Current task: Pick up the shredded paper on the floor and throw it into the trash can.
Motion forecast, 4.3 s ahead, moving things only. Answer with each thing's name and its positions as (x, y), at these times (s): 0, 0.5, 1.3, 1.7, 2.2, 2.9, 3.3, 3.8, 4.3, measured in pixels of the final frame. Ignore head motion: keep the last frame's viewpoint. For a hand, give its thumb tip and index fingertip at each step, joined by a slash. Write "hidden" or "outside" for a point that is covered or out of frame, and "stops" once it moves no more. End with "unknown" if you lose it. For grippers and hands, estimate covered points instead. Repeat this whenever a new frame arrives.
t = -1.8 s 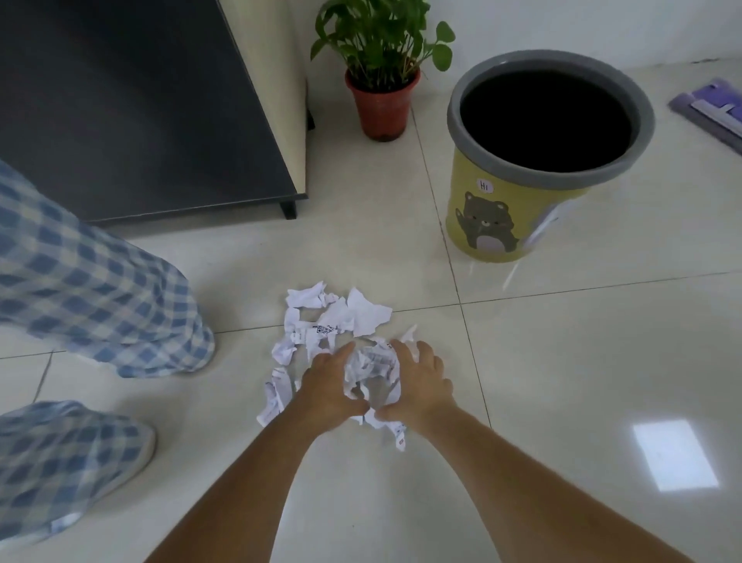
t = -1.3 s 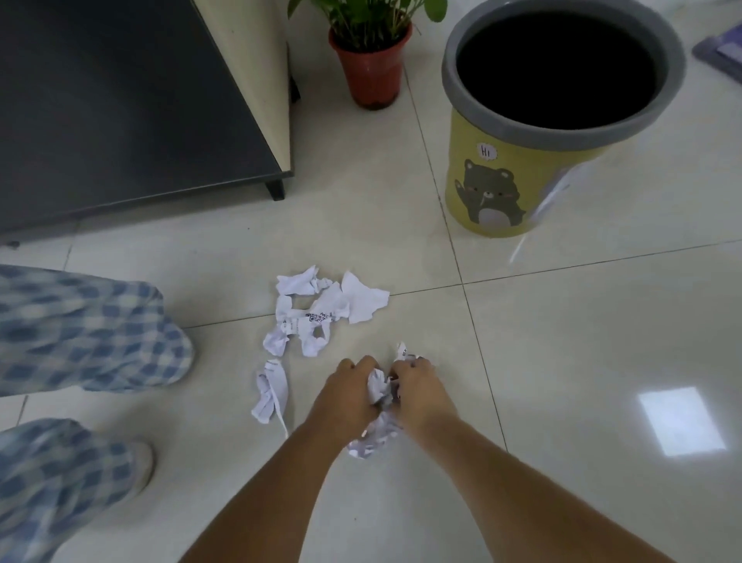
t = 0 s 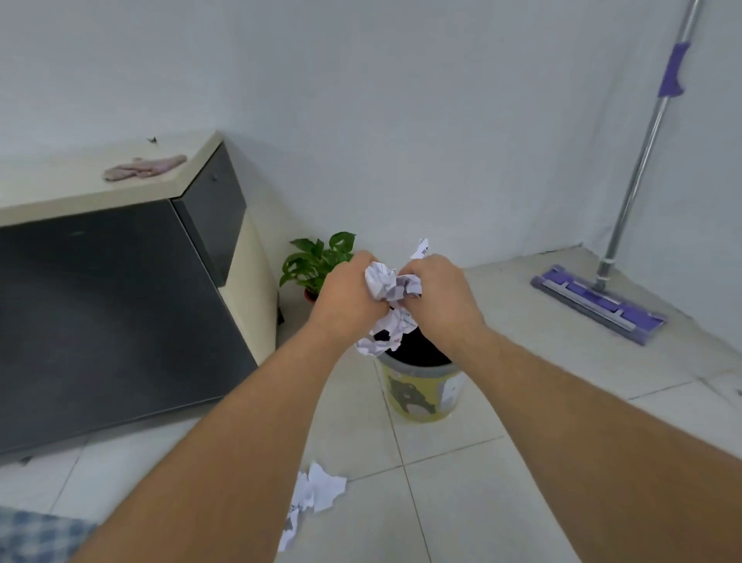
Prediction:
large bunch of white paper scraps: (392, 298) (417, 304) (422, 349) (415, 365) stops
bunch of printed white paper scraps: (296, 501) (296, 501) (296, 501) (296, 501) (296, 501) (287, 521) (292, 522) (305, 412) (387, 288)
left hand: (378, 290)/(373, 280) (414, 308)/(406, 289) (425, 361)/(402, 313) (394, 394)/(371, 342) outside/(234, 508) (290, 548)/(276, 501) (284, 529)/(287, 518) (294, 430)/(304, 418) (377, 297)/(380, 285)
right hand: (411, 289)/(416, 300) (429, 298)/(424, 301) (418, 352)/(426, 345) (400, 373)/(403, 366) (312, 502)/(317, 471) (289, 545)/(295, 500) (297, 523)/(300, 515) (312, 419)/(311, 410) (392, 287)/(393, 276)

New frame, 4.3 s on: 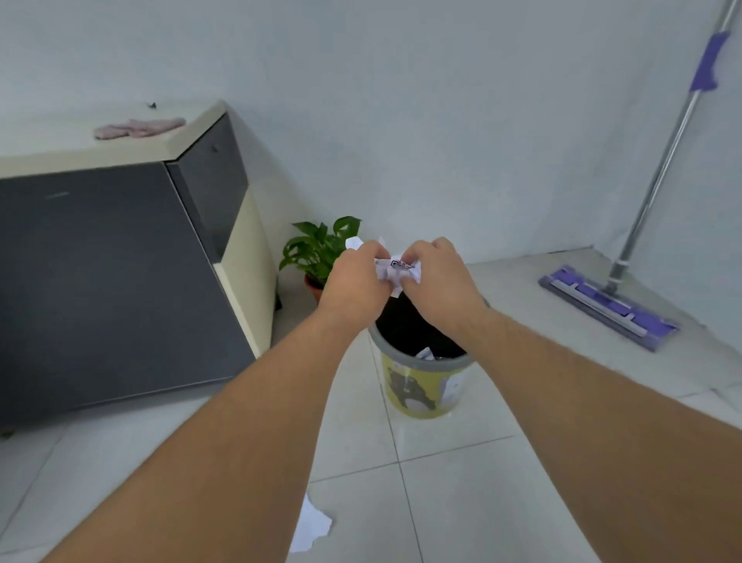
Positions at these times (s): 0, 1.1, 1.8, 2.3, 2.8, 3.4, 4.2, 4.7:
small bunch of white paper scraps: (310, 526) (310, 526) (310, 526) (294, 518) (296, 516) (292, 480) (307, 285) (366, 267)
left hand: (384, 279)/(388, 267) (360, 334)/(349, 299) outside/(244, 532) (268, 545)/(252, 464) (277, 529)/(284, 487) (277, 500)/(264, 491) (296, 304)/(286, 295) (370, 267)/(358, 265)
right hand: (401, 269)/(402, 258) (397, 326)/(408, 302) (286, 514)/(296, 465) (292, 547)/(304, 478) (290, 536)/(294, 481) (284, 502)/(291, 495) (305, 305)/(309, 292) (369, 282)/(370, 272)

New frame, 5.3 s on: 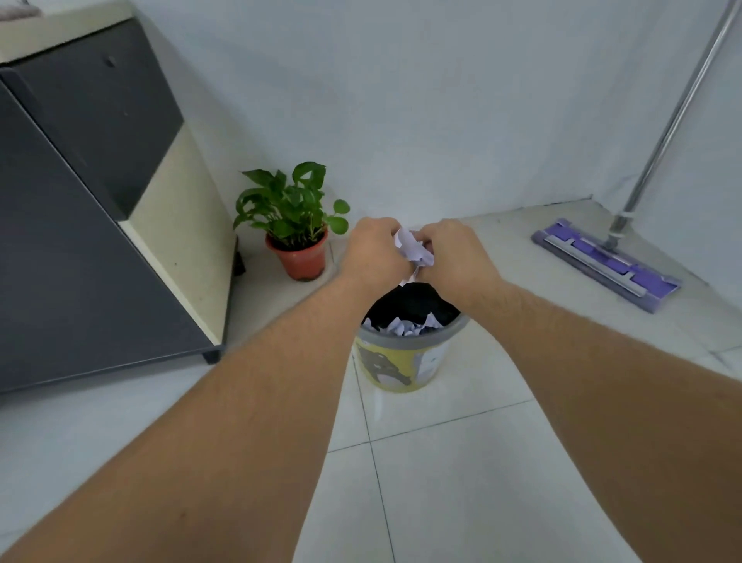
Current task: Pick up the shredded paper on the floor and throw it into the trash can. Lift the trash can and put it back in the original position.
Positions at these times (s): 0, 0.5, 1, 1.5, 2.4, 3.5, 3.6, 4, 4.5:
yellow trash can with grey rim: (407, 319) (407, 319) (407, 319) (407, 319) (407, 319) (406, 302) (408, 283) outside hidden
small bunch of white paper scraps: (413, 248) (387, 322) (387, 322) (387, 322) hidden hidden hidden hidden hidden
left hand: (410, 258)/(397, 256) (387, 295)/(386, 244) (368, 289)/(357, 248) (353, 276)/(338, 246) (348, 297)/(324, 271) (348, 308)/(339, 293) (344, 285)/(333, 273) outside unknown
right hand: (418, 275)/(411, 263) (410, 285)/(419, 243) (401, 289)/(408, 250) (380, 285)/(387, 250) (430, 289)/(443, 264) (460, 302)/(471, 289) (468, 276)/(481, 263) outside unknown

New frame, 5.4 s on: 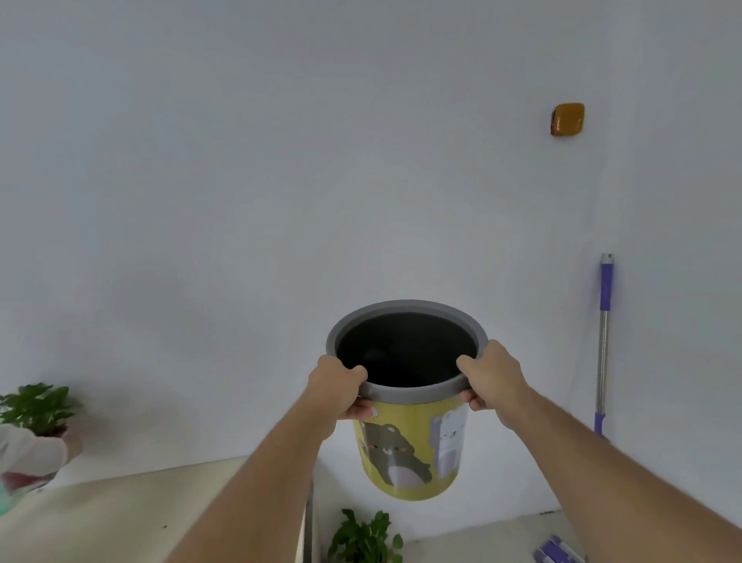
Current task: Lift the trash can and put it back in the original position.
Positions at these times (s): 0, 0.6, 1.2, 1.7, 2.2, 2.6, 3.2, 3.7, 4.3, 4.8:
yellow trash can with grey rim: (408, 396) (455, 388) (495, 342) (496, 323) (501, 315) (501, 333) (502, 433) (493, 538) outside outside
left hand: (364, 369)/(359, 371) (416, 361)/(410, 362) (464, 323)/(459, 325) (470, 307)/(464, 309) (475, 302)/(471, 305) (474, 325)/(469, 324) (475, 432)/(471, 427) (469, 539)/(464, 532) outside outside
right hand: (464, 360)/(468, 356) (509, 359)/(514, 359) (537, 322)/(541, 320) (533, 310)/(538, 307) (533, 302)/(540, 300) (534, 326)/(541, 321) (532, 443)/(539, 434) (521, 555)/(528, 543) outside outside

